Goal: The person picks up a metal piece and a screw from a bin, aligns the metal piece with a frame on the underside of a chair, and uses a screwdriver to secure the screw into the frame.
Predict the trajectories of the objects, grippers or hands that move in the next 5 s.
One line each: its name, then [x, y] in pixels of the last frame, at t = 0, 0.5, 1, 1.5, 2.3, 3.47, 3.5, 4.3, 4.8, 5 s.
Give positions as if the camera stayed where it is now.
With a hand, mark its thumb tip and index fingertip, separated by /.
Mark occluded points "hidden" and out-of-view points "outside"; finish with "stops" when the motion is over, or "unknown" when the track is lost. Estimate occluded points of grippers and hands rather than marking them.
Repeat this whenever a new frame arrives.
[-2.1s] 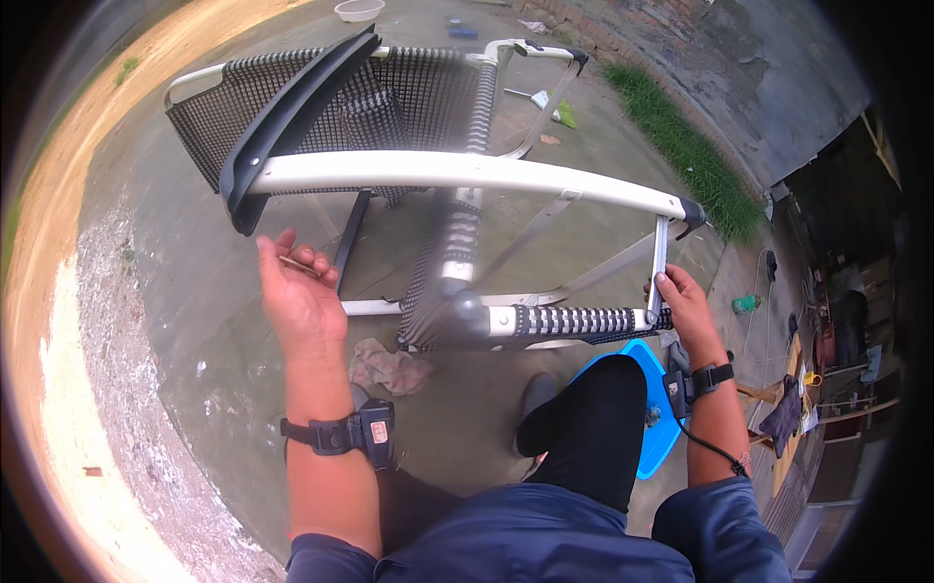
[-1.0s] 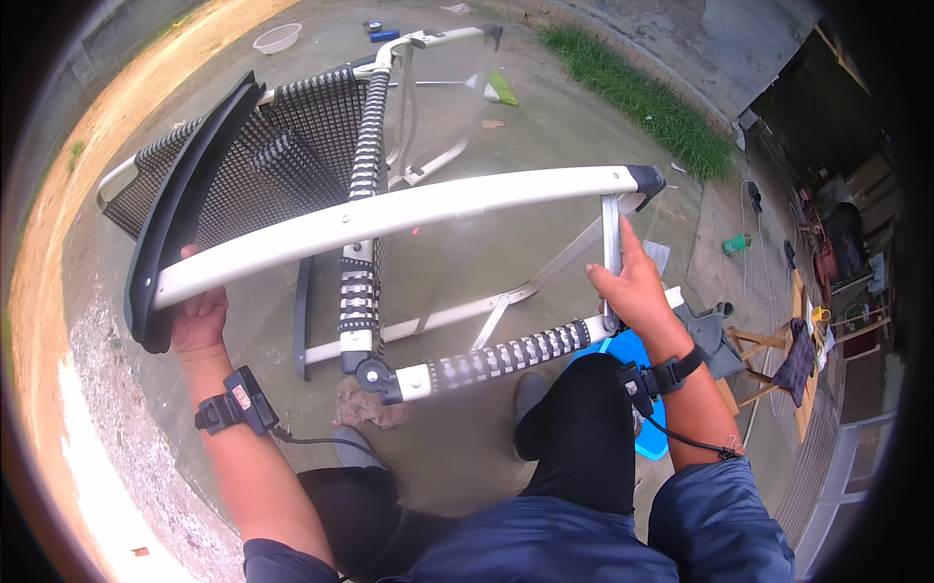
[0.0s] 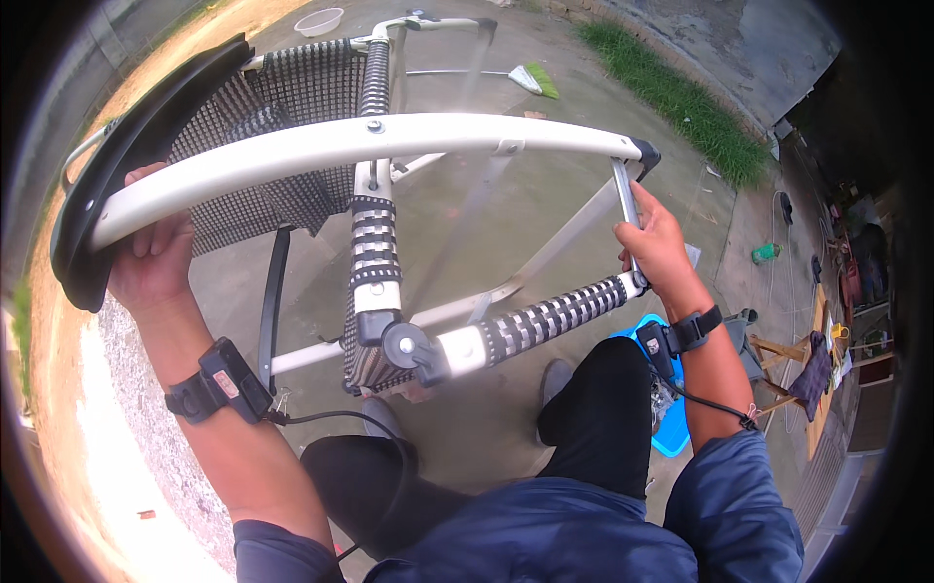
folding mesh chair with white frame: [358, 211] [252, 276] [291, 228] [369, 209] [451, 166] [373, 164] [375, 167] [382, 188] [349, 188] [349, 188]
long brass-colored bolt: hidden hidden hidden hidden hidden [488, 138] [482, 157] hidden hidden hidden
right hand: [620, 230]/[628, 187] [497, 198]/[495, 168] [523, 224]/[518, 205] [533, 229]/[526, 222] [547, 236]/[538, 244] [548, 158]/[545, 156] [549, 158]/[546, 157] [519, 160]/[531, 125] [303, 284]/[295, 248] [298, 286]/[289, 253]

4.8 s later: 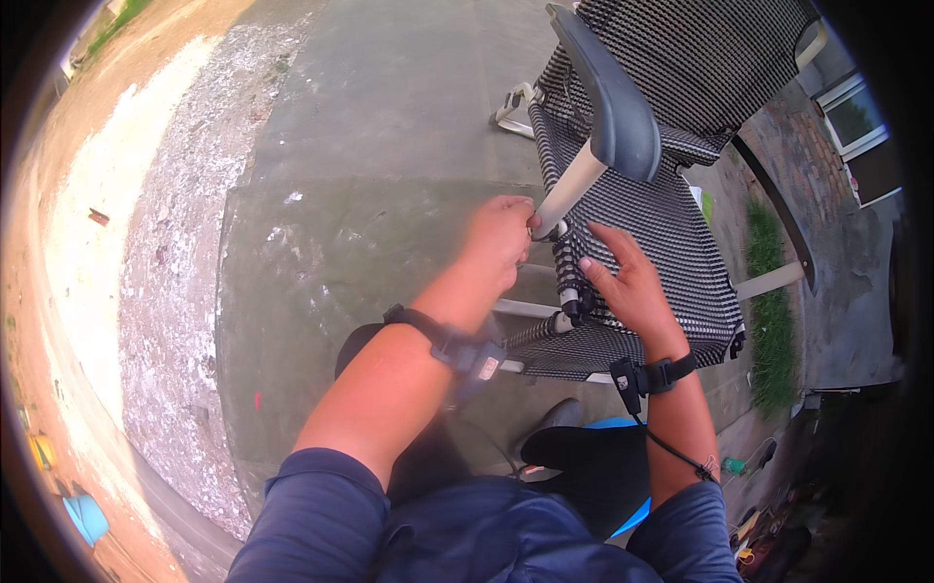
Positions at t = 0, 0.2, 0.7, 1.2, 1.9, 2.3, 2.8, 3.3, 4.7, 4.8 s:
left hand: [530, 201]/[533, 202] [536, 205]/[541, 205] [529, 205]/[534, 204] [517, 206]/[518, 205] [507, 210]/[507, 208] [488, 197]/[491, 196] [481, 196]/[482, 188] [503, 247]/[500, 245] [493, 226]/[489, 213] [497, 226]/[490, 214]
right hand: [589, 266]/[597, 229] [569, 254]/[575, 219] [558, 266]/[571, 221] [558, 301]/[579, 249] stops

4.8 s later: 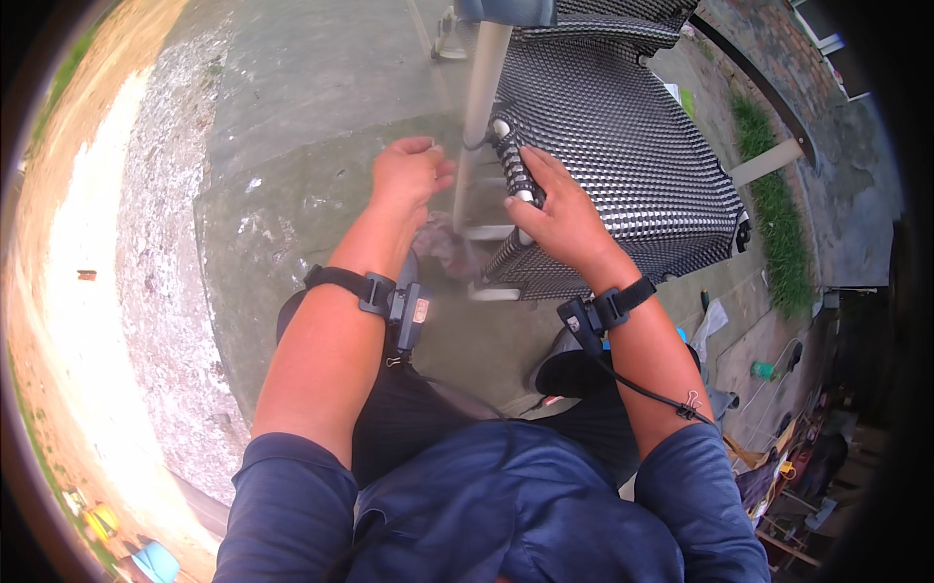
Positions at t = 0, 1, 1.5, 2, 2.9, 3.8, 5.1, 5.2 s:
left hand: [440, 151]/[434, 142] [454, 148]/[448, 141] [454, 147]/[457, 137] [453, 248]/[450, 244] [511, 333]/[509, 335] stops
right hand: [517, 203]/[528, 151] [517, 203]/[532, 152] [521, 203]/[536, 155] [767, 324]/[763, 312] [635, 419]/[631, 415] [603, 413]/[607, 408] [592, 412]/[591, 422] [591, 412]/[591, 422]

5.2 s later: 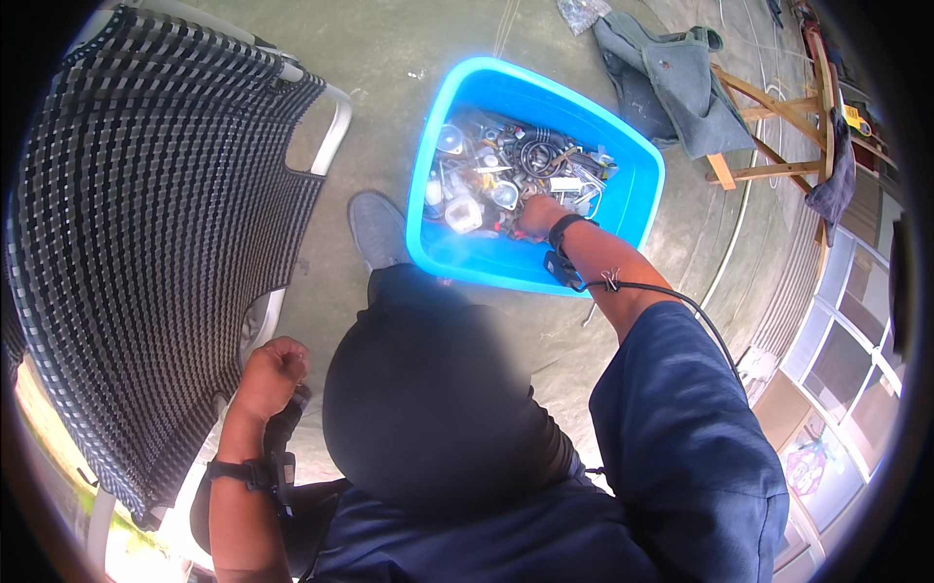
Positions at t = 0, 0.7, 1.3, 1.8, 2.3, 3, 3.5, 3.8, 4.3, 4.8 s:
thin red-handled tool: hidden [492, 230] [492, 230] [492, 230] [492, 230] [552, 219] [517, 169] stops
right hand: [519, 226]/[531, 236] [519, 230]/[531, 229] [534, 211]/[539, 211] [531, 220]/[537, 214] [538, 192]/[544, 199] [540, 195]/[541, 188] [534, 230]/[542, 225] [535, 237]/[520, 232] [532, 231]/[524, 227] [533, 233]/[532, 233]

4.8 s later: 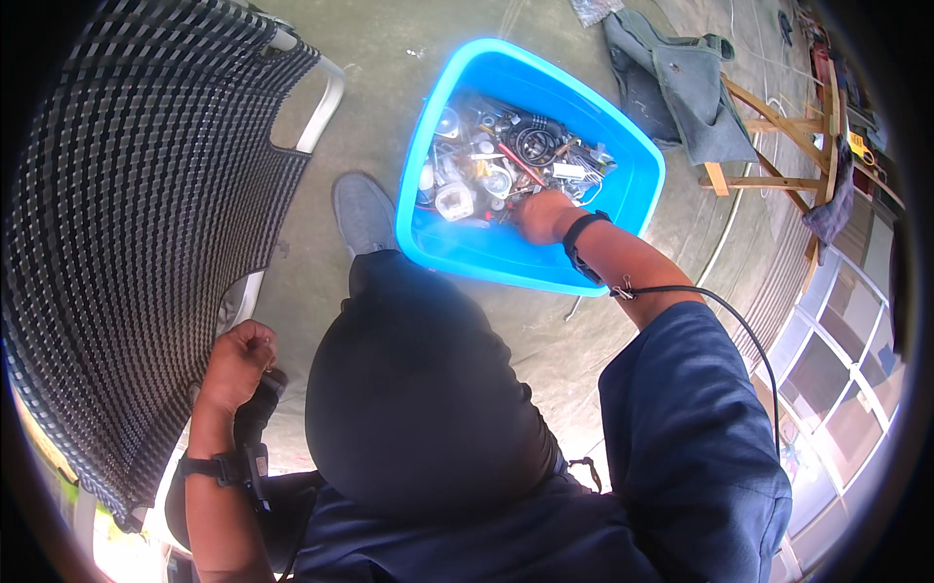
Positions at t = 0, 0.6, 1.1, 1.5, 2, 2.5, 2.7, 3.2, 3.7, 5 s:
left hand: [269, 346]/[273, 340] [271, 344]/[274, 339] [269, 347]/[271, 340] [270, 346]/[274, 339] [272, 347]/[275, 340] [269, 346]/[272, 342] [273, 345]/[276, 340] [273, 342]/[274, 336] [258, 340]/[263, 333] [363, 555]/[361, 530]
right hand: [522, 223]/[520, 222] [494, 228]/[507, 225] [499, 220]/[509, 224] [502, 223]/[513, 224] [516, 213]/[503, 208] [515, 213]/[514, 213] [505, 216]/[516, 215] [497, 218]/[514, 213] [543, 220]/[549, 221] [535, 291]/[533, 287]

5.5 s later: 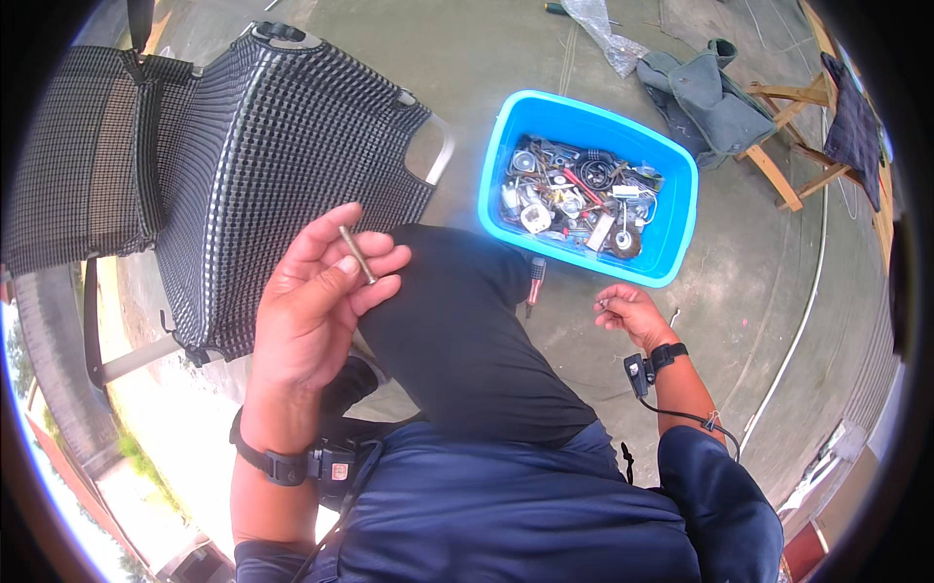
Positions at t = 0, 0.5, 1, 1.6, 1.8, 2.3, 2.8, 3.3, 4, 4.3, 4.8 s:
long brass-colored bolt: [356, 254] [349, 258] [304, 238] [323, 221] [323, 220] [324, 222] [328, 222] [270, 219] [175, 328] [176, 336] [176, 341]
long silver bolt: hidden hidden hidden hidden hidden hidden hidden [453, 96] [172, 325] [175, 334] [175, 338]
small metal screw: [603, 305] [610, 231] hidden hidden hidden hidden hidden hidden hidden hidden hidden
left hand: [347, 261]/[355, 209] [343, 268]/[349, 212] [302, 241]/[305, 207] [321, 223]/[324, 197] [322, 224]/[325, 198] [322, 225]/[327, 200] [325, 224]/[330, 200] [267, 217]/[273, 201] [168, 330]/[169, 312] [170, 340]/[170, 322] [171, 345]/[170, 326]
right hand: [604, 302]/[598, 300] [609, 225]/[600, 229] [595, 230]/[592, 232] [584, 244]/[587, 244] [579, 244]/[584, 250] [573, 244]/[582, 253] [584, 252]/[594, 253] [454, 91]/[457, 101] [167, 320]/[176, 325] [169, 330]/[179, 332] [170, 334]/[179, 338]

